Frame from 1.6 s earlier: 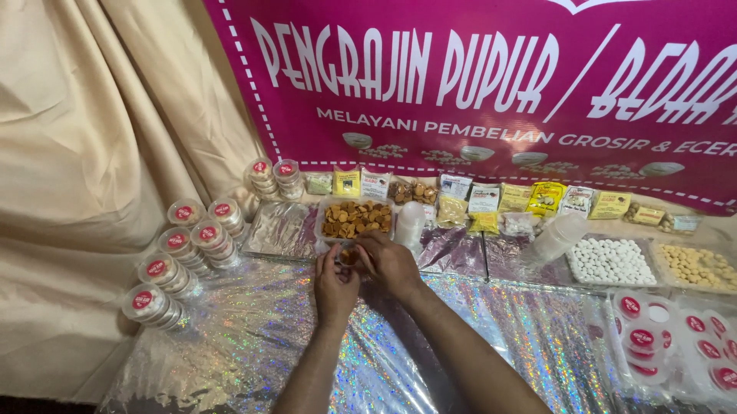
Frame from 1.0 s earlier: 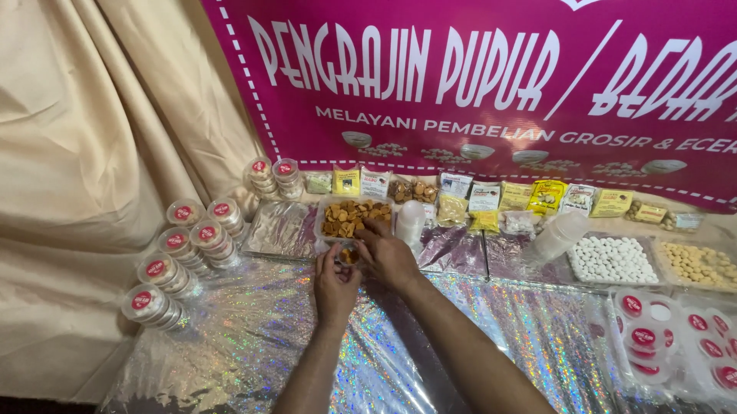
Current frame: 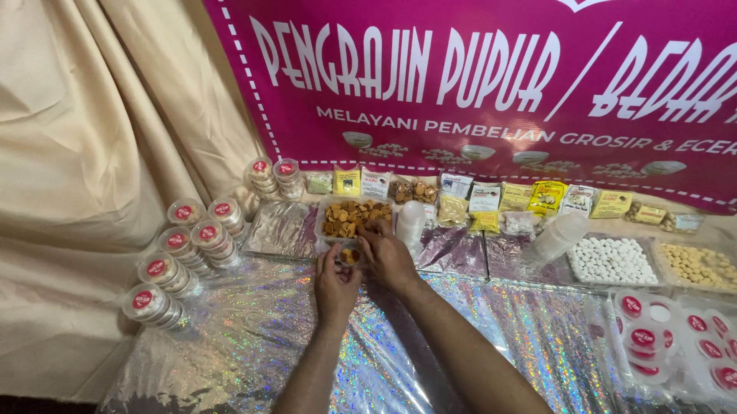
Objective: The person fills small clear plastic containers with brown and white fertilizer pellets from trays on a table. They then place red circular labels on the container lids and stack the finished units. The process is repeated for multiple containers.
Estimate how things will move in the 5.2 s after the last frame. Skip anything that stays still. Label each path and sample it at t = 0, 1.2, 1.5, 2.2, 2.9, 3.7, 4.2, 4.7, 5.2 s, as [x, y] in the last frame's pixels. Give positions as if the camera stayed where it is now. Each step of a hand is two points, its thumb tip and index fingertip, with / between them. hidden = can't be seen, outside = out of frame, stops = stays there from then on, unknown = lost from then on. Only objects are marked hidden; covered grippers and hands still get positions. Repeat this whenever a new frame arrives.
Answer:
small clear plastic cup with brown pellets: [349, 256] [343, 263] [345, 261] [348, 257] [351, 254] [444, 263] [476, 262] stops
left hand: [353, 272]/[339, 246] [358, 269]/[340, 246] [358, 272]/[340, 247] [354, 273]/[339, 247] [357, 272]/[339, 247] [450, 282]/[436, 250] [477, 278]/[466, 252] [477, 278]/[465, 249] [467, 288]/[461, 255]
right hand: [358, 239]/[357, 234] [352, 263]/[349, 258] [355, 264]/[352, 257] [399, 270]/[395, 264] [442, 267]/[439, 263] [461, 267]/[455, 254] [490, 270]/[489, 258] stops

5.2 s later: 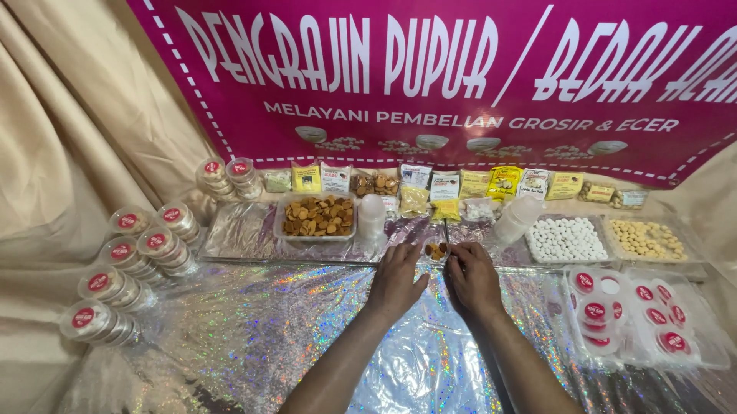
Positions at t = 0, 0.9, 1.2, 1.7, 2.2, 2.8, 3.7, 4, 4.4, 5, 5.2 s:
clear round lid with red label: [584, 282] [584, 282] [584, 282] [584, 282] [585, 285] [583, 268] [449, 248] [437, 248] stops
right hand: [450, 259]/[447, 248] [526, 258]/[527, 244] [584, 273]/[589, 258] [578, 280]/[590, 268] [592, 282]/[592, 276] [599, 264]/[598, 259] [458, 245]/[455, 237] [445, 242]/[442, 233] [442, 242]/[442, 237] stops

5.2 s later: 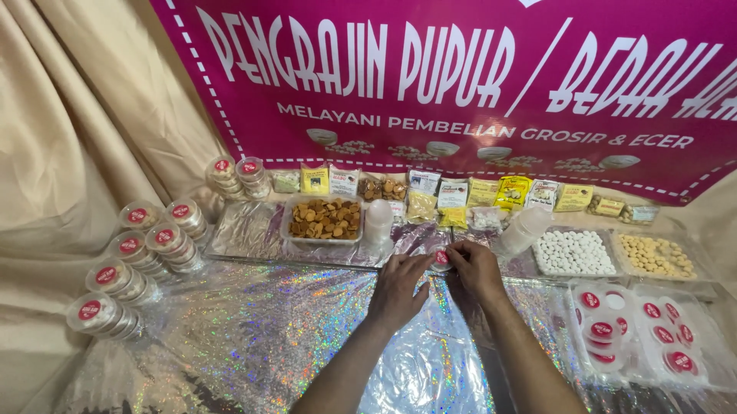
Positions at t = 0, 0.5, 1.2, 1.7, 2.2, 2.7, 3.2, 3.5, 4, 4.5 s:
left hand: [425, 286]/[436, 258] [425, 285]/[434, 256] [427, 255]/[421, 242] [432, 255]/[428, 244] [432, 253]/[433, 244] [432, 255]/[433, 247] [433, 255]/[434, 248] [435, 256]/[434, 248] [445, 262]/[443, 253] [439, 255]/[443, 256]
right hand: [447, 250]/[445, 248] [448, 249]/[446, 249] [440, 250]/[437, 247] [442, 251]/[440, 245] [441, 252]/[438, 244] [443, 250]/[443, 262] [443, 248]/[443, 266] [439, 252]/[442, 269] [443, 242]/[442, 256] [439, 246]/[439, 259]

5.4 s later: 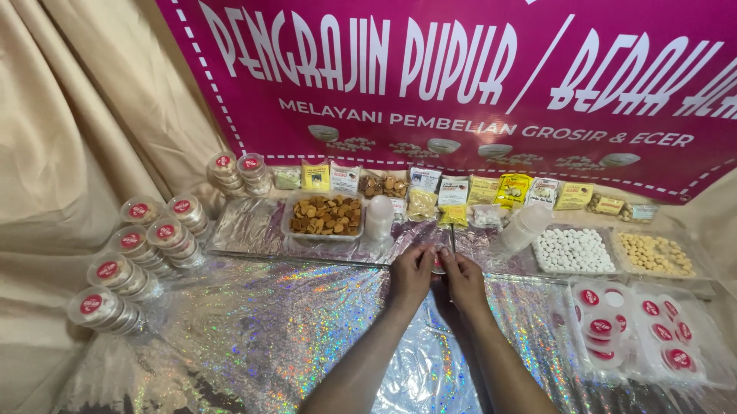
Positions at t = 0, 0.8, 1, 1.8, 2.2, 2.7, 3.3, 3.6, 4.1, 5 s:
small clear plastic cup with brown pellets: [438, 262] [441, 270] [441, 269] [432, 259] [437, 264] [427, 258] [315, 265] [260, 270] [201, 284] [172, 288]
clear round lid with red label: [438, 260] [441, 268] [441, 268] [432, 257] [437, 261] [427, 256] [315, 263] [260, 267] [201, 280] [171, 284]
left hand: [434, 249]/[438, 247] [440, 257]/[442, 257] [439, 259]/[442, 258] [444, 276]/[428, 247] [446, 283]/[433, 250] [434, 277]/[422, 249] [324, 282]/[303, 249] [269, 287]/[244, 259] [214, 298]/[184, 278] [193, 301]/[169, 290]
right hand: [443, 245]/[436, 262] [438, 248]/[434, 265] [440, 247]/[436, 264] [448, 259]/[448, 245] [453, 263]/[451, 251] [442, 266]/[442, 252] [329, 273]/[330, 251] [278, 281]/[278, 257] [218, 301]/[214, 278] [189, 306]/[183, 282]

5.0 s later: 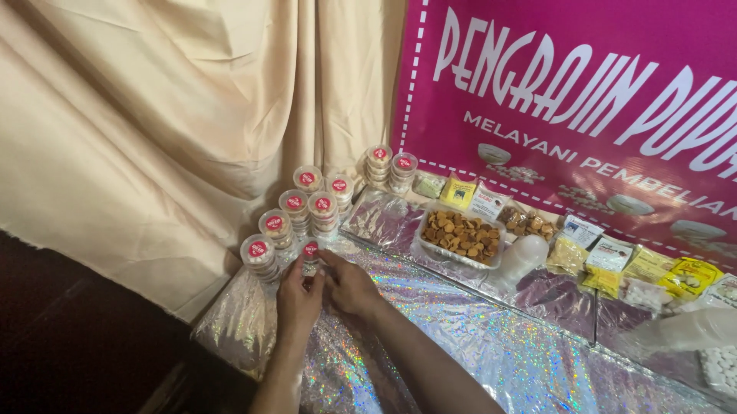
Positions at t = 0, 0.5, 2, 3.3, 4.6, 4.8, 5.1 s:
small empty clear plastic cup: hidden hidden outside [725, 324] outside [694, 307] [622, 313]
left hand: [325, 271]/[305, 253] [322, 278]/[307, 261] [560, 348]/[563, 309] [549, 350]/[554, 315] [548, 350]/[553, 316] [550, 348]/[554, 315] [574, 334]/[574, 313]
right hand: [323, 275]/[319, 251] [329, 278]/[323, 250] [586, 343]/[605, 316] [714, 329]/[731, 310] [725, 321]/outside [678, 317]/[707, 288] [607, 326]/[633, 301]

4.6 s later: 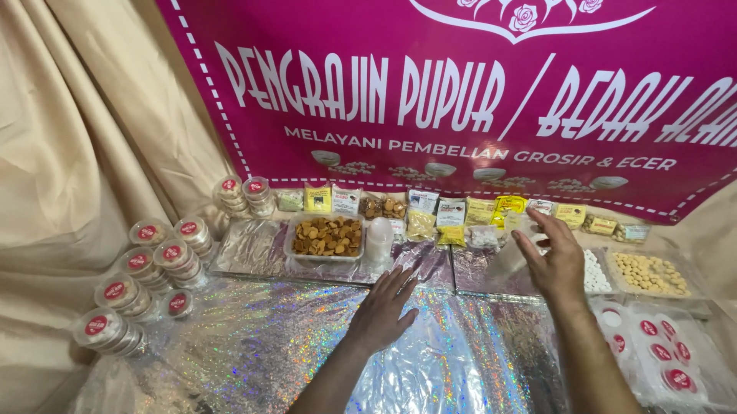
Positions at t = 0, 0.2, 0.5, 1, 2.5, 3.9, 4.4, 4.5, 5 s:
small empty clear plastic cup: [524, 228] [496, 234] [456, 257] [440, 275] [517, 284] stops
left hand: [417, 310]/[416, 280] [418, 308]/[416, 279] [431, 289]/[428, 271] [437, 287]/[428, 267] [514, 306]/[505, 275] [522, 302]/[507, 274] stops
right hand: [517, 237]/[530, 209] [488, 246]/[501, 216] [448, 272]/[462, 245] [436, 291]/[454, 270] [518, 303]/[533, 283] [557, 288]/[565, 291] [560, 291]/[565, 293] [560, 290]/[563, 294] [552, 280]/[557, 280]

